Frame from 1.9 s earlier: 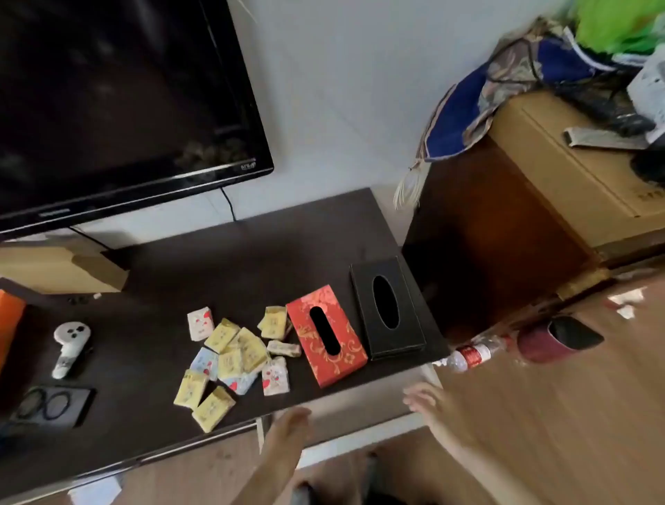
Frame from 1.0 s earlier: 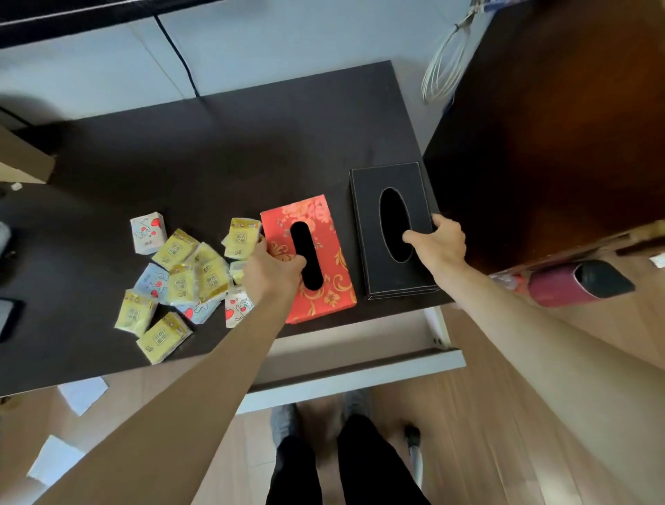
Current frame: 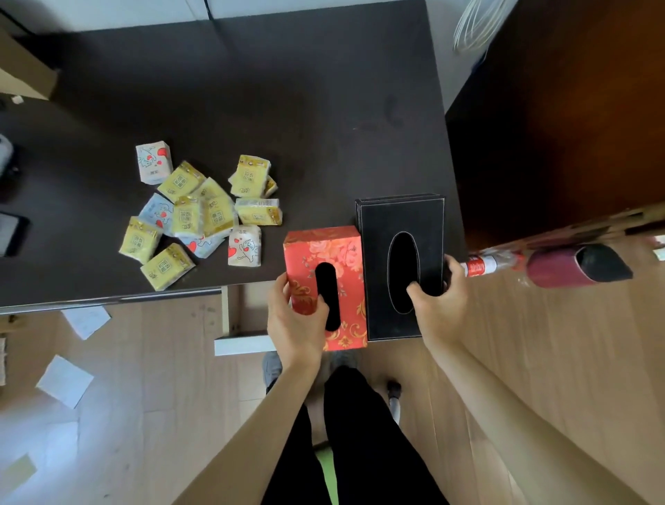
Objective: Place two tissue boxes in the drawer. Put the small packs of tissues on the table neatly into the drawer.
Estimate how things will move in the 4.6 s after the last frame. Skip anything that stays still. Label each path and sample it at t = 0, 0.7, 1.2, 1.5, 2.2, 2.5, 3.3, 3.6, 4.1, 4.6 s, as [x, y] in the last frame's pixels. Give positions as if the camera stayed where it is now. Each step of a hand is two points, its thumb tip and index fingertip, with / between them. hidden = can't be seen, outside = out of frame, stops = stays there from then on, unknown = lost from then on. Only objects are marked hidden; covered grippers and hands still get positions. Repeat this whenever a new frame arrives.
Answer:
red floral tissue box: [326, 291] [336, 370] [345, 361] [349, 362] [352, 370] stops
black leather tissue box: [402, 269] [406, 352] [407, 342] [407, 344] [410, 353] [399, 363] stops
yellow tissue pack: [167, 267] [167, 267] [167, 267] [167, 267] [167, 267] [167, 267] [176, 264] [176, 311] [272, 324] [275, 331]
yellow tissue pack: [217, 211] [217, 211] [217, 211] [217, 211] [217, 211] [217, 211] [215, 207] [208, 257] [295, 303] [295, 313]
left hand: [322, 295]/[288, 275] [331, 373]/[304, 350] [343, 364]/[317, 341] [343, 339]/[319, 296] [345, 342]/[332, 313] [308, 341]/[307, 319] [176, 280]/[166, 255] [189, 325]/[171, 301] [270, 343]/[263, 323] [278, 337]/[268, 318]
right hand: [410, 286]/[434, 259] [413, 367]/[433, 340] [422, 363]/[446, 334] [404, 301]/[411, 270] [399, 309]/[407, 286] [363, 310]/[357, 300] [192, 232]/[185, 199] [192, 286]/[212, 254] [282, 327]/[305, 302] [295, 332]/[289, 308]

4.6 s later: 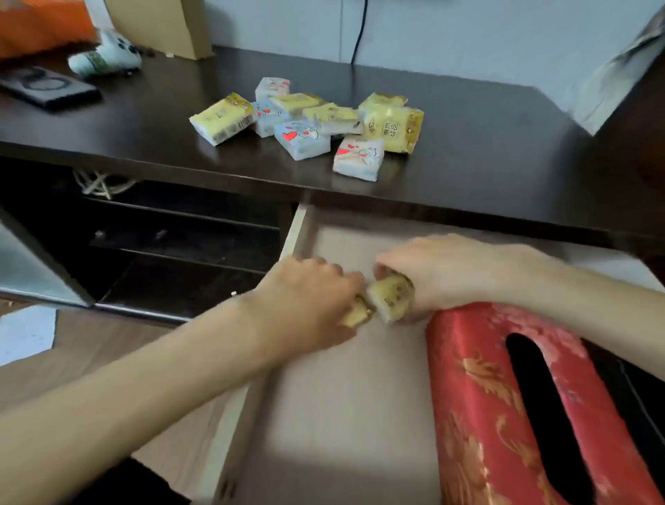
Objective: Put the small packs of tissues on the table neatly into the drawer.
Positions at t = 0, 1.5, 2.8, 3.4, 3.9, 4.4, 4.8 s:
yellow tissue pack: [392, 296] [402, 310] [413, 316] stops
yellow tissue pack: [223, 118] [223, 118] [236, 118] [446, 153] [441, 173] [431, 234] [347, 359]
yellow tissue pack: [393, 128] [393, 128] [398, 138] [505, 182] [505, 184] [502, 183] [420, 324]
left hand: [361, 318]/[351, 282] [349, 326]/[358, 294] [235, 135]/[221, 113] [435, 169]/[440, 128] [462, 172]/[419, 167] [442, 252]/[432, 222] [349, 405]/[351, 354]
right hand: [389, 326]/[385, 284] [405, 331]/[387, 286] [413, 134]/[407, 119] [524, 176]/[509, 184] [505, 194]/[500, 156] [496, 203]/[500, 175] [411, 366]/[410, 307]

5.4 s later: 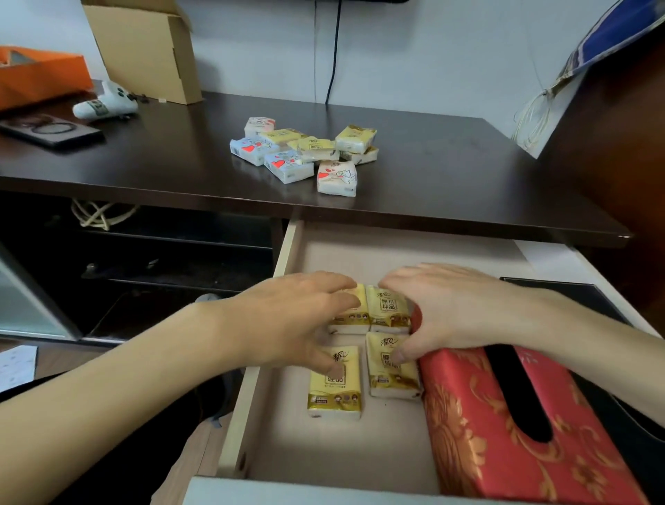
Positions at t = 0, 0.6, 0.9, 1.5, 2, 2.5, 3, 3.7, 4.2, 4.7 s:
yellow tissue pack: [335, 381] [350, 363] [348, 362] hidden hidden [348, 355] stops
yellow tissue pack: [315, 148] [315, 148] [315, 148] [317, 159] [363, 156] [403, 196] [402, 198] [347, 427] [336, 444] [341, 438]
yellow tissue pack: [355, 138] [355, 138] [355, 138] [355, 138] [414, 141] [451, 187] [450, 193] [430, 308] [407, 444] [406, 439]
left hand: [345, 376]/[361, 306] [356, 364]/[352, 315] [364, 345]/[353, 310] [327, 164]/[320, 141] [379, 172]/[372, 133] [418, 209]/[408, 174] [417, 214]/[407, 182] [367, 475]/[378, 383] [324, 454]/[343, 416] [365, 380]/[357, 351]
right hand: [382, 365]/[388, 309] [392, 368]/[407, 317] [374, 340]/[398, 312] [362, 152]/[374, 123] [401, 152]/[419, 126] [443, 189]/[463, 196] [451, 218]/[437, 172] unknown

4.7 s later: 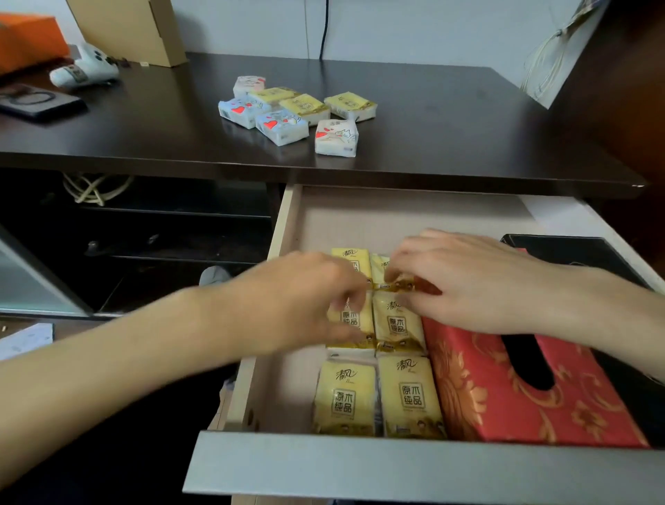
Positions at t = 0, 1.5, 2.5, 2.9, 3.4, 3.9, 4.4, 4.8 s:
yellow tissue pack: [304, 107] [311, 107] [401, 146] [394, 155] [346, 267] stops
yellow tissue pack: [350, 105] [351, 101] [443, 136] [443, 151] [403, 241] [393, 259] [392, 268] [395, 268]
left hand: [367, 339]/[359, 312] [308, 102]/[309, 93] [405, 153]/[399, 149] [403, 169]/[399, 151] [345, 287]/[358, 246] [347, 289]/[364, 227] [352, 298]/[361, 240] [301, 167]/[301, 162]
right hand: [391, 296]/[383, 282] [381, 112]/[368, 82] [441, 154]/[456, 146] [433, 169]/[438, 144] [397, 272]/[397, 226] [386, 287]/[387, 240] [383, 302]/[375, 234] [373, 151]/[369, 150]

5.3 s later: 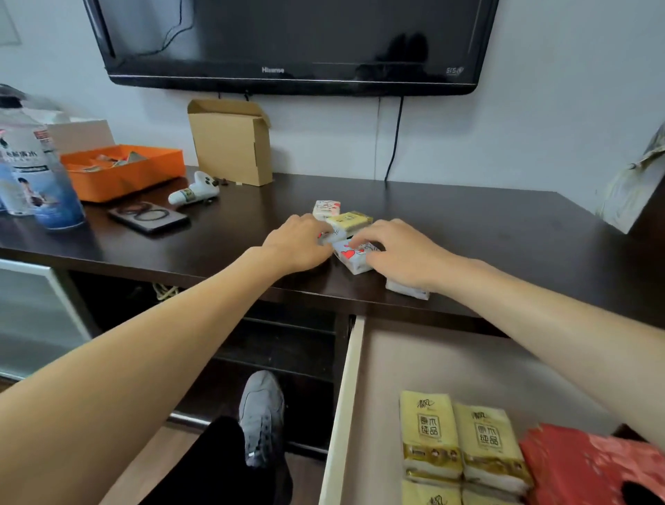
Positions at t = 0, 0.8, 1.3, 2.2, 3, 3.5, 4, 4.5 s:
blue cartoon tissue pack: [330, 235] [317, 263] [436, 442] outside [428, 502] stops
blue cartoon tissue pack: [356, 255] [360, 244] [520, 480] outside outside stops
pink cartoon tissue pack: [326, 209] [326, 209] [326, 209] [326, 209] [319, 210] [314, 210] [327, 261] [382, 269]
pink cartoon tissue pack: [407, 287] [407, 287] [407, 287] [407, 287] [406, 266] [387, 251] [389, 253] [435, 276]
left hand: [330, 245]/[333, 229] [320, 278]/[320, 265] outside/[456, 420] outside/[461, 500] [360, 233]/[359, 223] [316, 208]/[308, 222] [328, 264]/[319, 259] [394, 287]/[369, 279]
right hand: [373, 252]/[346, 243] [341, 263]/[358, 244] outside/[519, 469] outside/[479, 504] [390, 279]/[399, 249] [377, 253]/[385, 238] [377, 253]/[391, 242] [430, 283]/[420, 268]

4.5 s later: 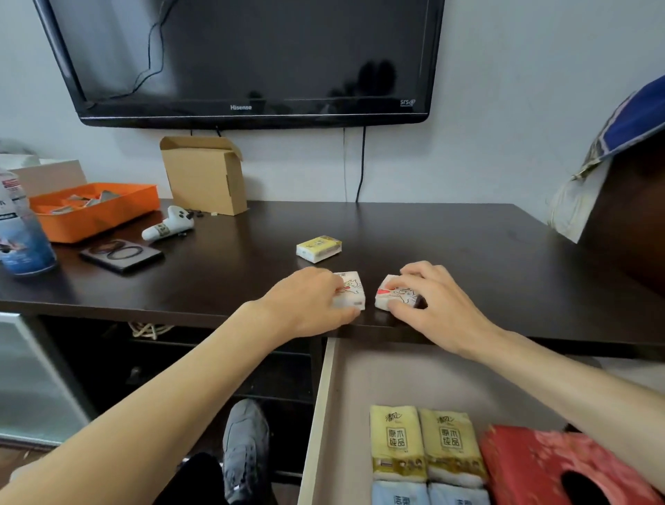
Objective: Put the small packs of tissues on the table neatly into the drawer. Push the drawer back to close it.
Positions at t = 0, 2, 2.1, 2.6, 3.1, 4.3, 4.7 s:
yellow tissue pack: [319, 248] [319, 248] [319, 248] [308, 248] [353, 291] [478, 484] [478, 484]
pink cartoon tissue pack: [348, 291] outside outside stops
pink cartoon tissue pack: [397, 294] outside outside stops
left hand: [359, 308]/[337, 301] outside outside [324, 402]/[321, 390] [338, 411]/[334, 393] outside outside
right hand: [392, 301]/[383, 287] outside [437, 492]/[430, 491] [300, 258]/[308, 230] [351, 305]/[354, 284] outside outside

